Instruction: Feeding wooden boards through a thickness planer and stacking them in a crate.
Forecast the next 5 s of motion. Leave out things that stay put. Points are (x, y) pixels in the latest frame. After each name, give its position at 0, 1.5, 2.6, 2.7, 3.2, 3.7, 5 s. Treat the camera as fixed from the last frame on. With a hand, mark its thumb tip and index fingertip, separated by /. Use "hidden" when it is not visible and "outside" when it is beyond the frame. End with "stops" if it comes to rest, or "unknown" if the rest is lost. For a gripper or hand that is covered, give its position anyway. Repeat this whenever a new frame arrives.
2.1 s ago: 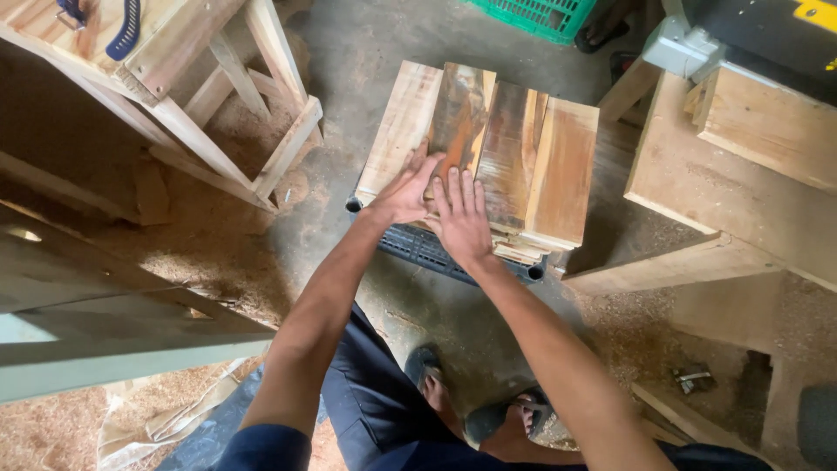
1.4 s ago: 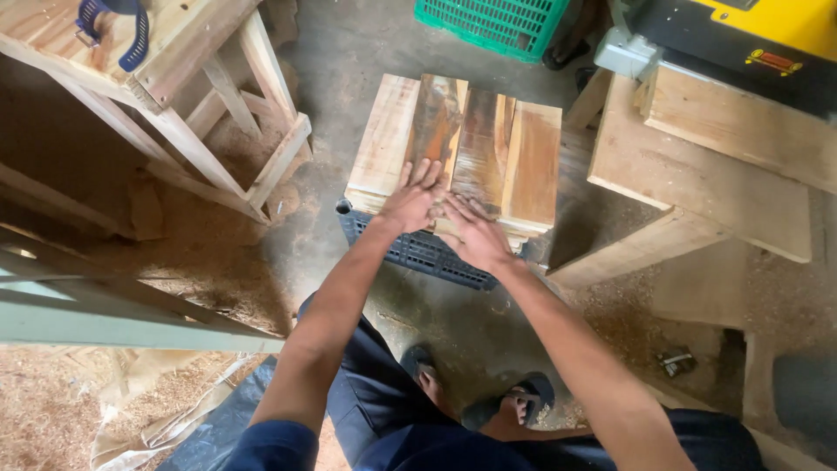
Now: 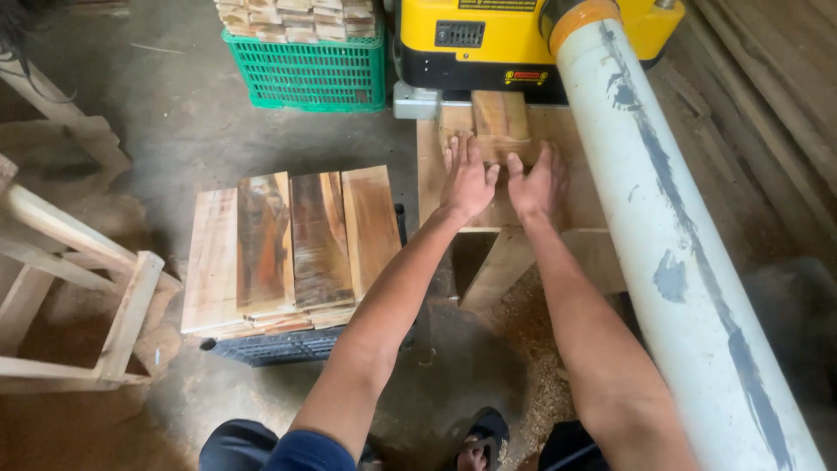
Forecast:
yellowish board: (500, 115) (481, 153) (371, 233) (371, 232) (372, 233) (372, 225) (372, 225)
left hand: (497, 168)/(474, 138) (492, 217)/(474, 162) (392, 296)/(367, 242) (392, 296)/(366, 242) (395, 297)/(373, 250) (396, 298)/(372, 247) (402, 300)/(371, 243)
right hand: (510, 157)/(544, 142) (474, 224)/(502, 172) (380, 307)/(387, 250) (376, 310)/(386, 252) (383, 303)/(385, 251) (424, 289)/(403, 248) (465, 264)/(483, 211)

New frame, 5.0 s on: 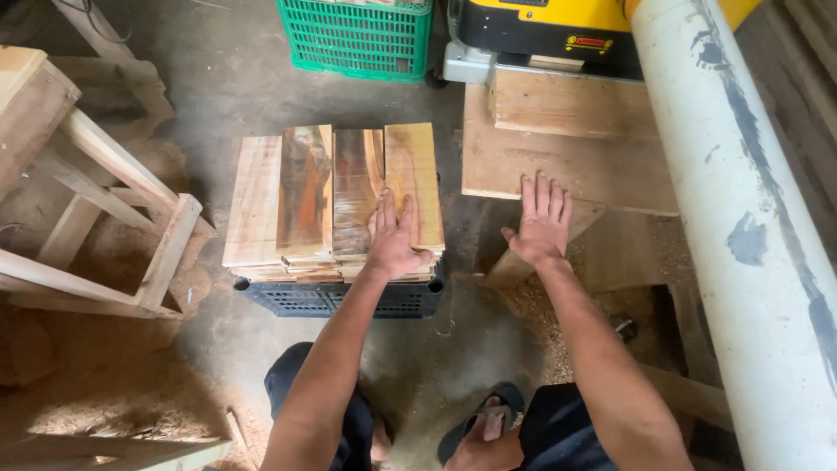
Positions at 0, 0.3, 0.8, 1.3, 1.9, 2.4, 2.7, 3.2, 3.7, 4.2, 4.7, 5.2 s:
speckled board with cream stripe on one face: (556, 63) (556, 63) (556, 63) (556, 63) (557, 81) (557, 112) (561, 117) (549, 136) (423, 161) (361, 187) stops
left hand: (435, 259)/(409, 200) (434, 261)/(409, 199) (443, 260)/(408, 204) (576, 143)/(532, 96) (588, 129)/(543, 74) (576, 137)/(541, 94) (571, 149)/(537, 99) (557, 184)/(522, 127) (446, 220)/(405, 168) (386, 245)/(352, 205) (380, 243)/(349, 201) (390, 253)/(351, 202)
right hand: (500, 231)/(526, 177) (497, 233)/(526, 179) (498, 219)/(525, 180) (555, 118)/(609, 94) (534, 131)/(577, 80) (524, 143)/(574, 98) (524, 153)/(573, 111) (514, 186)/(563, 146) (415, 231)/(434, 181) (372, 255)/(373, 210) (372, 248)/(374, 209) (371, 274)/(373, 222)

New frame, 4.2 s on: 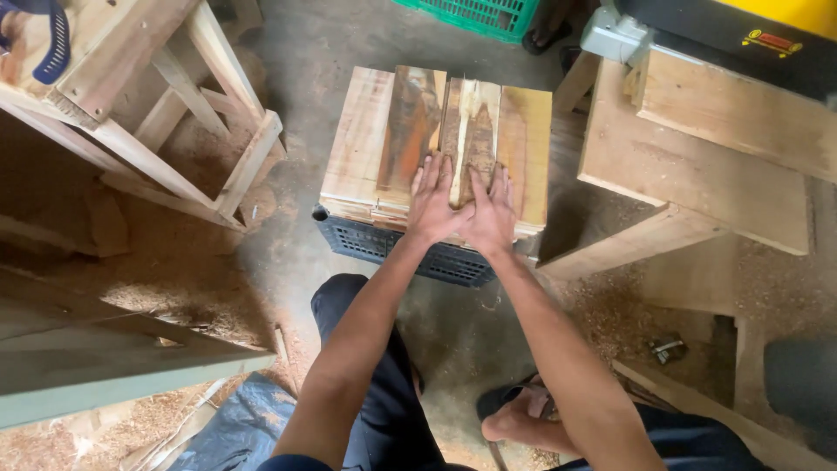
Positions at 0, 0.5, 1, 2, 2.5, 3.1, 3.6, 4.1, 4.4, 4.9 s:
reddish-brown board: hidden hidden hidden (753, 77) (753, 77) (753, 77) (753, 77) (753, 77) (753, 77) (753, 94)
left hand: (477, 207)/(449, 157) (470, 203)/(446, 153) (482, 216)/(451, 154) (478, 226)/(454, 165) (487, 217)/(455, 192) (441, 201)/(450, 180) (473, 202)/(468, 171) (597, 179)/(612, 132) (727, 166)/(698, 92) (726, 174)/(711, 94)
right hand: (457, 213)/(472, 168) (457, 206)/(468, 167) (454, 232)/(469, 180) (466, 224)/(494, 172) (483, 199)/(509, 169) (466, 209)/(495, 169) (535, 198)/(546, 174) (695, 148)/(768, 134) (694, 147)/(792, 110) (687, 158)/(748, 110)

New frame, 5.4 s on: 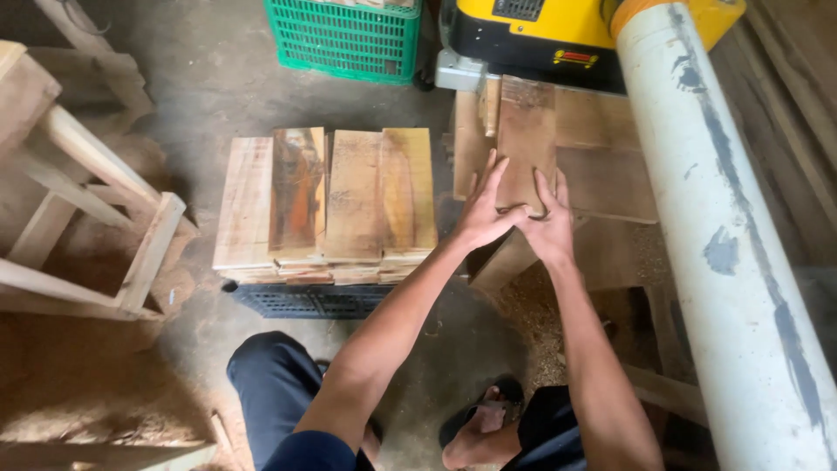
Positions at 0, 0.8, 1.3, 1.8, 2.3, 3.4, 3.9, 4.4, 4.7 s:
reddish-brown board: (526, 144) (288, 189) (291, 182) (298, 184) (296, 193) stops
light tan board: hidden hidden hidden hidden hidden (558, 85) (558, 85) (552, 99) (545, 104)
left hand: (531, 213)/(507, 159) (315, 242)/(283, 200) (308, 233)/(281, 207) (302, 237)/(283, 205) (354, 249)/(345, 219) (499, 222)/(497, 192) (566, 142)/(523, 105) (570, 141)/(523, 87) (564, 148)/(522, 89)
right hand: (509, 212)/(536, 171) (304, 249)/(308, 210) (303, 256)/(302, 220) (301, 272)/(300, 227) (365, 268)/(374, 231) (522, 227)/(526, 216) (555, 144)/(597, 116) (537, 136)/(588, 102) (518, 151)/(578, 104)

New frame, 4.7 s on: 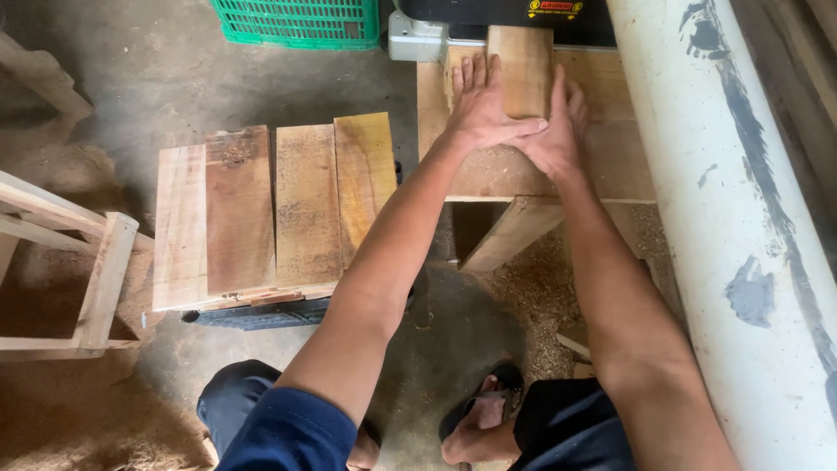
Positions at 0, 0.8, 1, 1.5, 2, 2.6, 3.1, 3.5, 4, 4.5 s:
light tan board: (521, 73) (515, 105) (504, 109) (366, 157) (163, 226) (165, 218) (174, 213) (178, 225) stops
left hand: (549, 124)/(494, 53) (533, 161)/(489, 102) (518, 175)/(475, 120) (395, 222)/(340, 165) (204, 284)/(141, 245) (188, 289)/(141, 244) (194, 276)/(162, 238) (250, 258)/(228, 233) (352, 266)/(324, 233) (445, 246)/(423, 214)
right hand: (496, 132)/(563, 65) (489, 179)/(533, 120) (478, 190)/(523, 137) (365, 238)/(388, 178) (208, 301)/(197, 243) (198, 298)/(182, 255) (199, 311)/(182, 261) (265, 298)/(253, 254) (369, 291)/(373, 238) (445, 226)/(460, 192)

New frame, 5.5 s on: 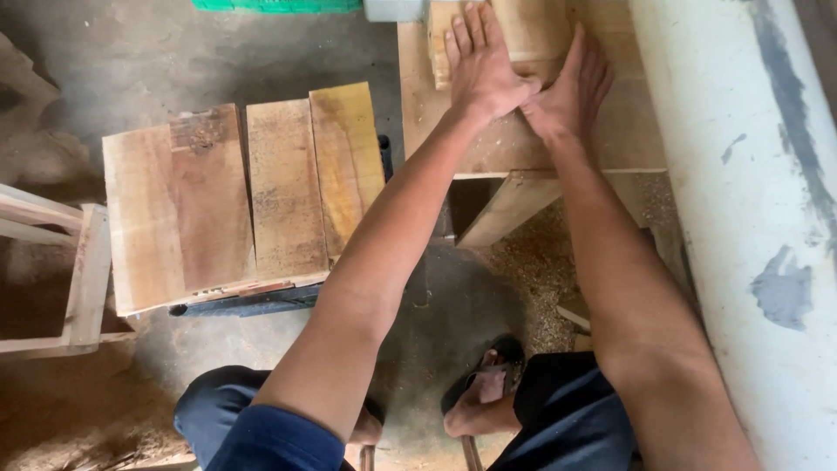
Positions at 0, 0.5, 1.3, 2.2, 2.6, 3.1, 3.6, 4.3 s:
pale beige board: (534, 26) (534, 44) (523, 47) (307, 154) (143, 222) stops
left hand: (539, 81)/(482, 2) (560, 81)/(488, 0) (546, 122)/(491, 38) (354, 255)/(286, 177) (212, 301)/(123, 246) (194, 314)/(118, 245) (199, 310)/(139, 240) (517, 192)/(492, 130)
right hand: (514, 84)/(582, 24) (507, 83)/(569, 18) (491, 123)/(541, 63) (329, 246)/(335, 192) (199, 300)/(181, 244) (171, 324)/(164, 254) (195, 305)/(193, 247) (559, 94)/(634, 75)

